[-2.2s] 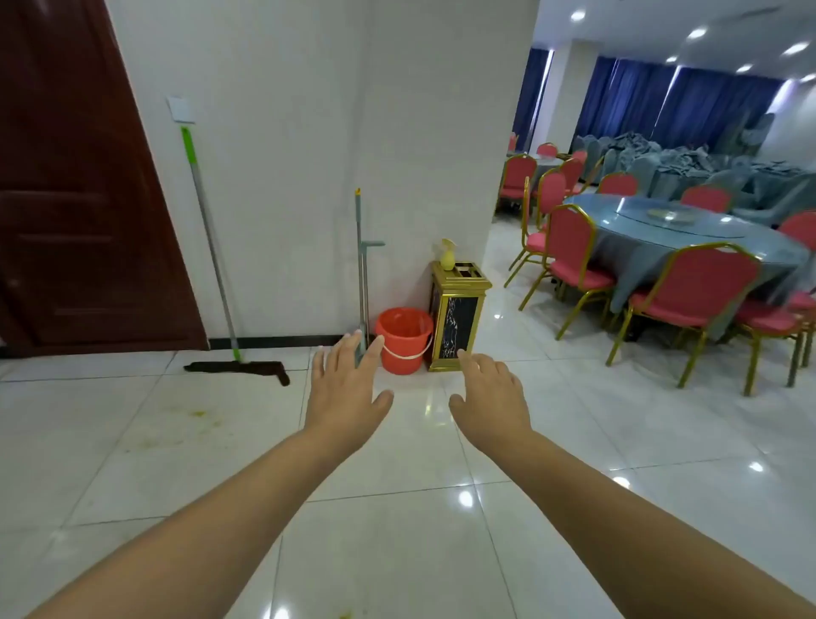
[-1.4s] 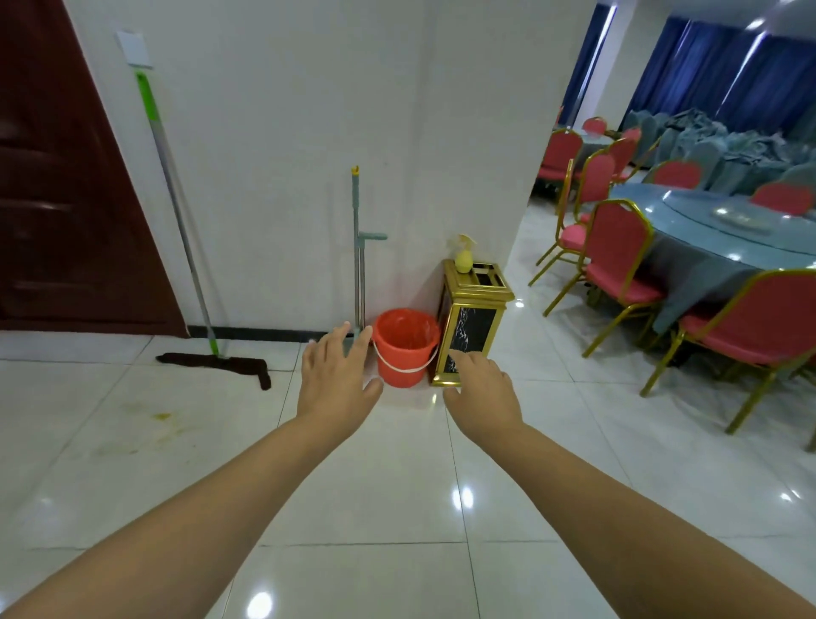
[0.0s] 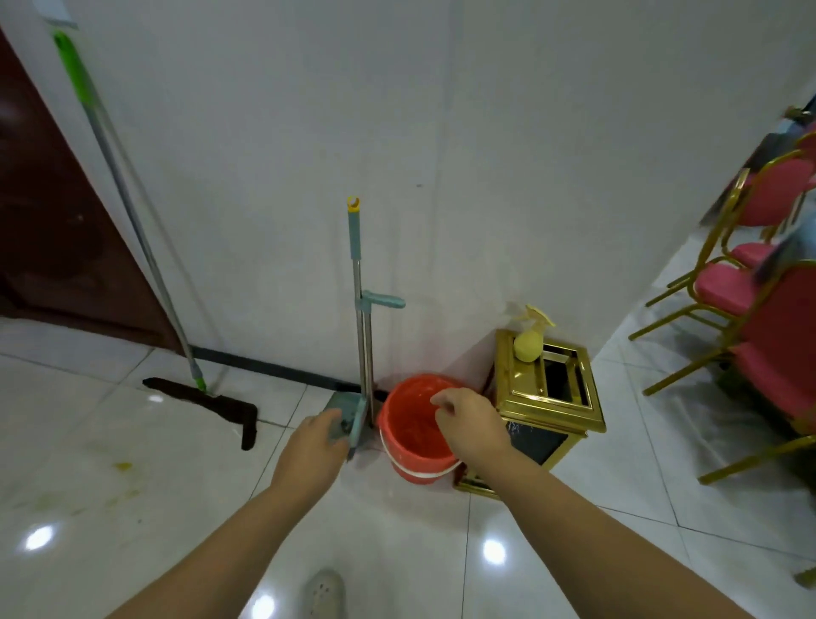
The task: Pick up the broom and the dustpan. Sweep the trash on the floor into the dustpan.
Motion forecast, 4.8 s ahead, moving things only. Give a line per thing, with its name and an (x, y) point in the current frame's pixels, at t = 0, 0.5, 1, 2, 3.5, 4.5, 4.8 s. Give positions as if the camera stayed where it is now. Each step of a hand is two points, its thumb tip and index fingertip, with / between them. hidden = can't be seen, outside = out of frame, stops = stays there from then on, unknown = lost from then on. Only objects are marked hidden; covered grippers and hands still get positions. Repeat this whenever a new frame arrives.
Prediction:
teal broom with yellow handle tip: (360, 313) (360, 313) (360, 313) (304, 327) (80, 441) outside outside
teal long-handled dustpan: (348, 417) (348, 417) (348, 417) (346, 427) (100, 562) outside outside
left hand: (346, 438)/(342, 414) (365, 308)/(366, 295) (379, 279)/(382, 292) (327, 296)/(340, 301) (15, 442)/(55, 445) unknown
right hand: (442, 405)/(430, 392) (421, 301)/(417, 304) (424, 292)/(419, 295) (415, 301)/(408, 303) outside outside outside

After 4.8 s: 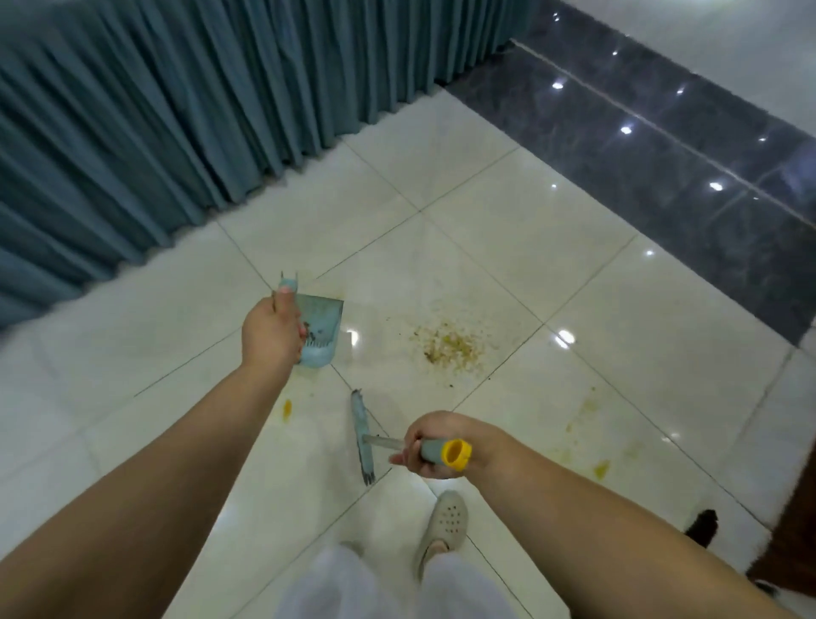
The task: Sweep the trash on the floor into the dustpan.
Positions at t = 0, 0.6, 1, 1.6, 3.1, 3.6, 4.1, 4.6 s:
teal broom with yellow handle tip: (398, 445) (453, 377) (496, 327) (424, 296) (380, 209) (433, 211) (450, 231) (446, 263)
teal long-handled dustpan: (316, 328) (335, 321) (362, 299) (324, 233) (321, 149) (325, 146) (343, 144) (360, 161)
left hand: (283, 282)/(300, 318) (304, 295)/(329, 323) (326, 281)/(351, 307) (293, 204)/(315, 234) (302, 129)/(313, 156) (311, 126)/(320, 150) (326, 121)/(335, 147) (345, 133)/(353, 163)
right hand: (413, 450)/(402, 451) (465, 376)/(464, 381) (511, 327)/(507, 329) (437, 300)/(434, 301) (391, 216)/(388, 221) (446, 214)/(447, 221) (463, 236)/(461, 249) (459, 275)/(455, 276)

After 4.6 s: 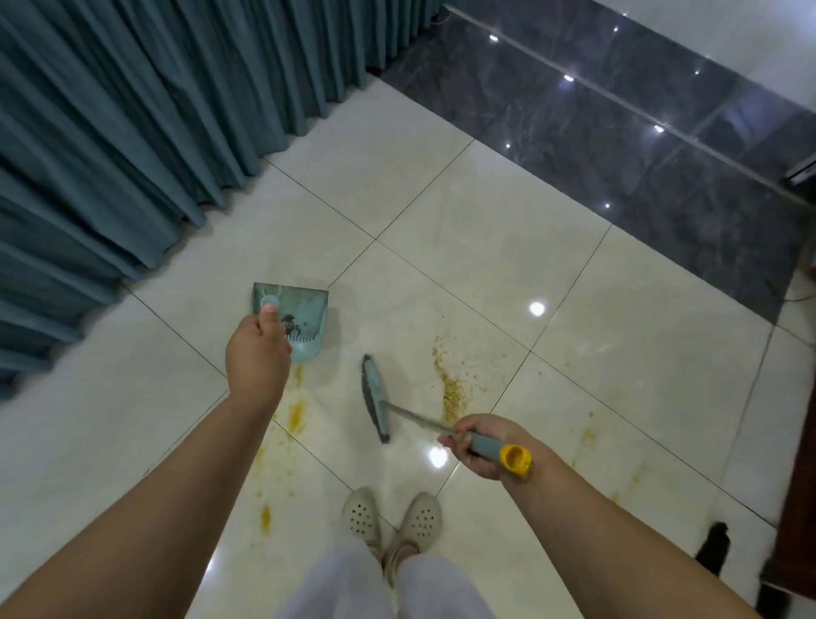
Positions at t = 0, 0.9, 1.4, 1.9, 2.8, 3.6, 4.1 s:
teal broom with yellow handle tip: (436, 425) (432, 344) (335, 243) (434, 246) (434, 197) (524, 167) (543, 215)
teal long-handled dustpan: (293, 319) (294, 264) (244, 170) (298, 160) (360, 106) (459, 66) (543, 70)
left hand: (262, 300)/(284, 336) (254, 238)/(280, 285) (224, 153)/(237, 186) (285, 142)/(290, 174) (346, 88)/(346, 124) (454, 46)/(442, 77) (547, 49)/(529, 73)
right hand: (455, 436)/(450, 435) (449, 351)/(443, 351) (346, 248)/(343, 248) (449, 248)/(448, 254) (450, 207)/(447, 205) (536, 169)/(533, 169) (563, 210)/(549, 233)

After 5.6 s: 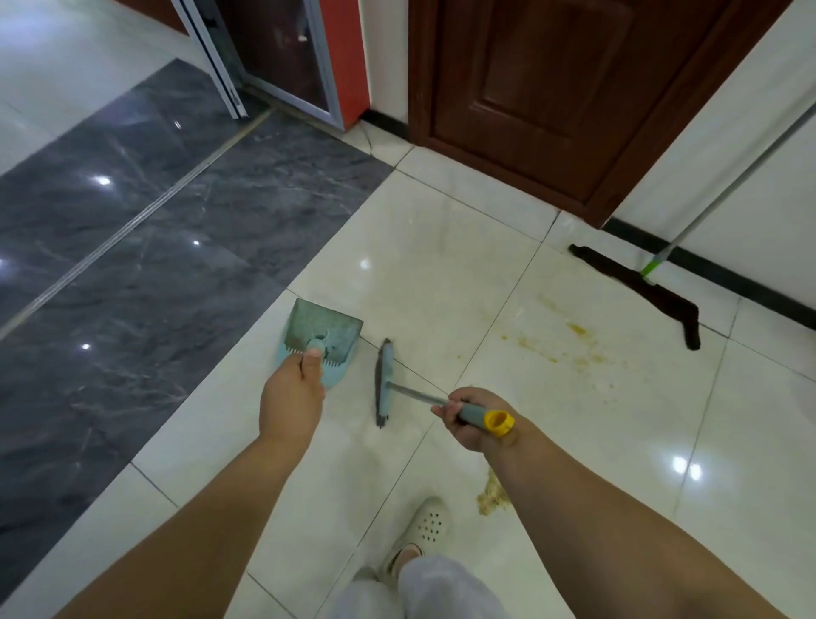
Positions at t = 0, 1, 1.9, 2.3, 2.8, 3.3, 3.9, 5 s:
teal broom with yellow handle tip: (433, 401) (588, 468) (549, 453) (566, 531) (641, 587) outside outside (442, 588)
teal long-handled dustpan: (320, 340) (480, 310) (490, 297) (522, 333) (582, 399) (640, 460) (612, 451) (452, 390)
left hand: (306, 342)/(316, 375) (469, 292)/(459, 321) (496, 281)/(475, 307) (529, 312)/(503, 337) (594, 373)/(559, 396) (640, 428)/(608, 448) (614, 419)/(580, 439) (478, 360)/(442, 370)
right hand: (449, 404)/(444, 407) (612, 485)/(596, 479) (569, 473)/(550, 472) (586, 561)/(572, 547) (645, 618)/(637, 607) outside outside outside

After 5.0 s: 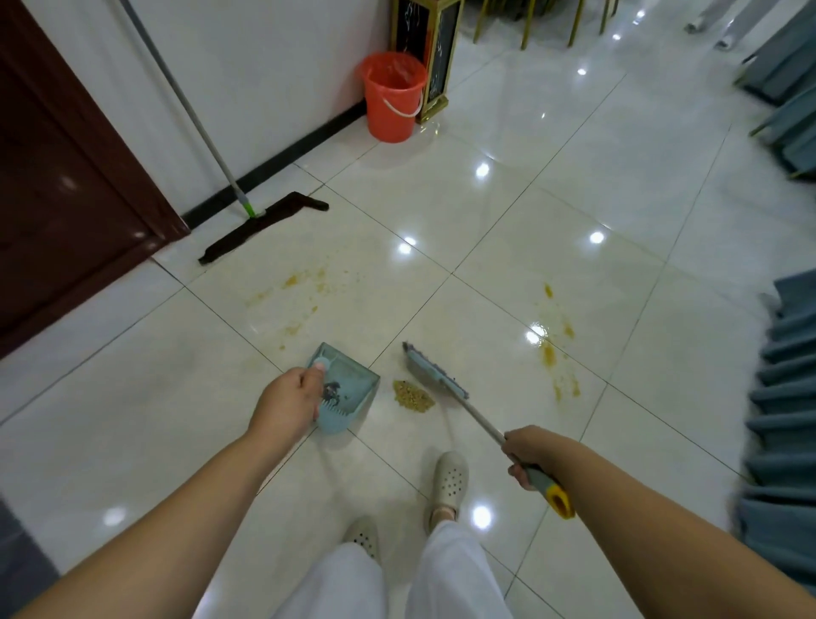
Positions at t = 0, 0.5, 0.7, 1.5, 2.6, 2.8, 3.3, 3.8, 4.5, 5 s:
teal broom with yellow handle tip: (485, 422) (469, 432) (475, 416) (444, 436) (438, 462) (456, 455) (430, 475) (441, 489) (409, 547) (428, 518)
teal long-handled dustpan: (342, 388) (367, 437) (378, 433) (377, 430) (339, 468) (343, 476) (355, 472) (353, 517) (318, 568) (308, 584)
pile of yellow-brown crumbs: (412, 396) (412, 396) (412, 396) (371, 426) (331, 464) (334, 468) (347, 469) (343, 512) (308, 568) (299, 580)
left hand: (319, 357)/(320, 395) (346, 395)/(337, 431) (360, 397)/(352, 433) (345, 402)/(340, 435) (302, 438)/(292, 481) (308, 442)/(297, 487) (316, 434)/(307, 478) (304, 491)/(294, 537) (263, 535)/(259, 586) (240, 550)/(236, 603)
right hand: (510, 452)/(511, 461) (482, 452)/(487, 459) (491, 440)/(495, 449) (468, 451)/(471, 460) (469, 488)/(475, 499) (484, 484)/(489, 495) (459, 498)/(460, 509) (472, 510)/(475, 522) (446, 562)/(450, 566) (459, 543)/(463, 553)

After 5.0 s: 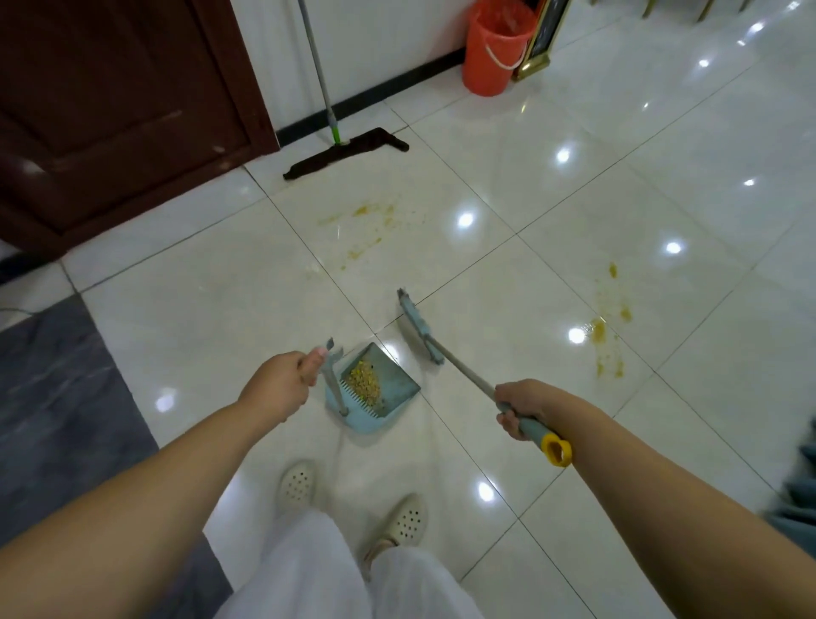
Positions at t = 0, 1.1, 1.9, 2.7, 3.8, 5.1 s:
teal broom with yellow handle tip: (476, 379) (357, 385) (366, 380) (333, 375) (305, 367) (595, 84)
teal long-handled dustpan: (371, 388) (238, 335) (258, 340) (235, 343) (237, 316) (537, 58)
pile of yellow-brown crumbs: (365, 383) (233, 329) (252, 331) (228, 337) (229, 306) (529, 52)
left hand: (324, 343)/(313, 385) (219, 298)/(201, 334) (234, 293)/(213, 325) (204, 300)/(185, 333) (219, 267)/(203, 303) (522, 16)/(503, 61)
right hand: (499, 405)/(502, 412) (366, 425)/(373, 427) (374, 408)/(367, 419) (347, 403)/(342, 416) (319, 398)/(320, 409) (610, 104)/(613, 106)

